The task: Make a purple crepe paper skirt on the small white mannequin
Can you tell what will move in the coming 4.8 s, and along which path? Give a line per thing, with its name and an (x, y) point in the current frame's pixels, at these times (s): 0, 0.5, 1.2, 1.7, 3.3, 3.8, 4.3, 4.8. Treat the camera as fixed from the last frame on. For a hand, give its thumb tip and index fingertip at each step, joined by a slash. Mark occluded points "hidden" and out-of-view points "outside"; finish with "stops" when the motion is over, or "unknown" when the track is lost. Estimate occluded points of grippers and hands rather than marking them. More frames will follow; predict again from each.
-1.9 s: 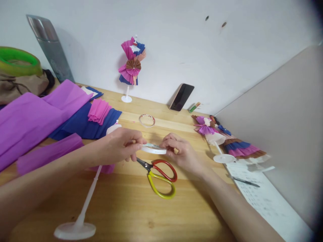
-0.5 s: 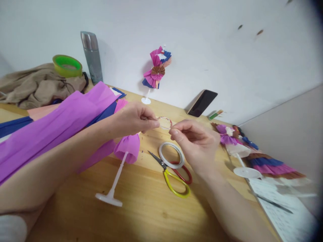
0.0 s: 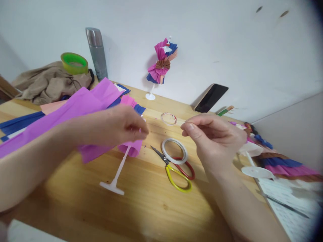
small white mannequin with purple skirt: (130, 146) (136, 146) (159, 166) (152, 182) stops
thin strip of double-sided tape: (178, 124) (179, 122) (177, 158) (167, 154) (160, 176) (161, 176) (161, 176) (165, 179)
left hand: (142, 129)/(137, 134) (121, 181)/(122, 189) (181, 216)/(182, 217) (150, 144)/(152, 149) unknown
right hand: (183, 126)/(183, 134) (182, 126)/(185, 131) (186, 161)/(186, 172) (176, 159)/(179, 168) (167, 177)/(166, 186) (165, 176)/(165, 188) (165, 176)/(166, 187) (177, 187)/(174, 183)

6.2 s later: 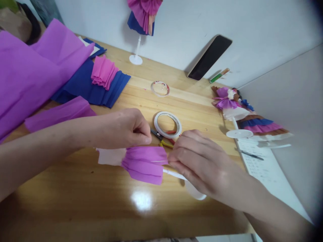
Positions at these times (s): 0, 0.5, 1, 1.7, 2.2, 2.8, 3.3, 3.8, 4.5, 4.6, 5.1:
thin strip of double-sided tape: (159, 161) (150, 161) (164, 159) (152, 171) (158, 167) (163, 155) (152, 173) (154, 175) (156, 173) (157, 173) (158, 172)
left hand: (139, 144)/(127, 142) (138, 150)/(133, 158) unknown
right hand: (171, 162)/(170, 171) (160, 158)/(163, 173) (179, 164)/(179, 176) (164, 173)/(164, 186) (174, 167)/(176, 180) (177, 157)/(179, 169) (163, 175)/(162, 186) (165, 177)/(163, 188) (160, 185)/(159, 194) (168, 191)/(164, 200) (168, 180)/(167, 190)

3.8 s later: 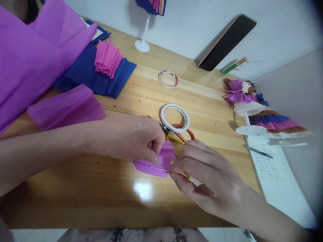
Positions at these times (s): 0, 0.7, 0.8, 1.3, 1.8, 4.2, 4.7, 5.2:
small white mannequin with purple skirt: (154, 161) (152, 162) (151, 161) (155, 161) (154, 160) (161, 160) (156, 160) (153, 161)
thin strip of double-sided tape: (161, 169) (163, 167) (164, 166) (165, 165) (171, 164) (163, 160) (161, 159) (159, 159)
left hand: (147, 158)/(143, 162) (143, 155)/(139, 158) (144, 155)/(140, 158) (148, 152)/(141, 156) (147, 151)/(140, 154) (150, 164)/(136, 165) unknown
right hand: (173, 171)/(171, 182) (168, 179)/(166, 188) (176, 185)/(172, 194) (176, 174)/(174, 183) (180, 167)/(178, 176) (169, 158)/(170, 169) (167, 162)/(167, 172) (167, 163)/(169, 174)

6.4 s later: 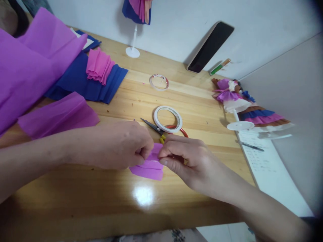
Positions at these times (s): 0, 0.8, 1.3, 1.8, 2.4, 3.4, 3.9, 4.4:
left hand: (129, 156)/(125, 165) (131, 155)/(129, 166) (132, 156)/(130, 165) (132, 158)/(129, 164) (133, 158)/(132, 166) (139, 148)/(134, 157) (150, 157)/(141, 168) unknown
right hand: (159, 158)/(161, 170) (160, 163)/(157, 170) (161, 162)/(160, 171) (167, 162)/(158, 157) (160, 164)/(163, 174) (161, 163)/(165, 174) (165, 159)/(165, 171) (164, 159)/(181, 174)

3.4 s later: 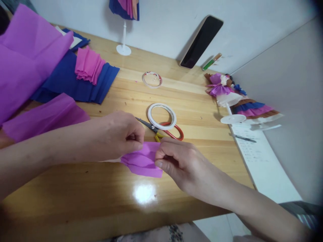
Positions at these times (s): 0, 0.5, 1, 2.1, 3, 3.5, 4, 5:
small white mannequin with purple skirt: (143, 159) (148, 162) (147, 162) (149, 162) (148, 164) (148, 165) (146, 166) (145, 167)
left hand: (132, 147)/(128, 156) (144, 155)/(135, 167) unknown
right hand: (155, 161)/(159, 171) (158, 157)/(159, 168) (159, 156)/(175, 170) (154, 159)/(164, 163) (158, 172)/(164, 173) (157, 175)/(162, 170) (150, 168)/(157, 171) (150, 163)/(164, 174)

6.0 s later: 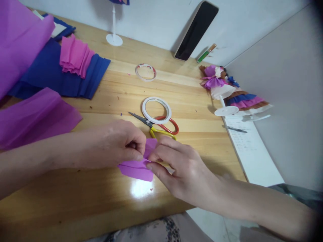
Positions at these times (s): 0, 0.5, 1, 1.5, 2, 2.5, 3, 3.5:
small white mannequin with purple skirt: (139, 163) (138, 162) (141, 166) stops
left hand: (135, 155)/(130, 165) (135, 159)/(131, 165) (140, 163)/(134, 168) (139, 165)/(131, 170) (135, 165)/(131, 168) (141, 165)/(130, 168) (137, 162)/(127, 166) (142, 163)/(133, 164)
right hand: (147, 164)/(149, 170) (148, 164)/(153, 177) (148, 163)/(155, 177) (149, 161)/(160, 179) (159, 160)/(163, 175) (145, 169)/(154, 167) (148, 168)/(157, 167) (145, 173)/(145, 169)

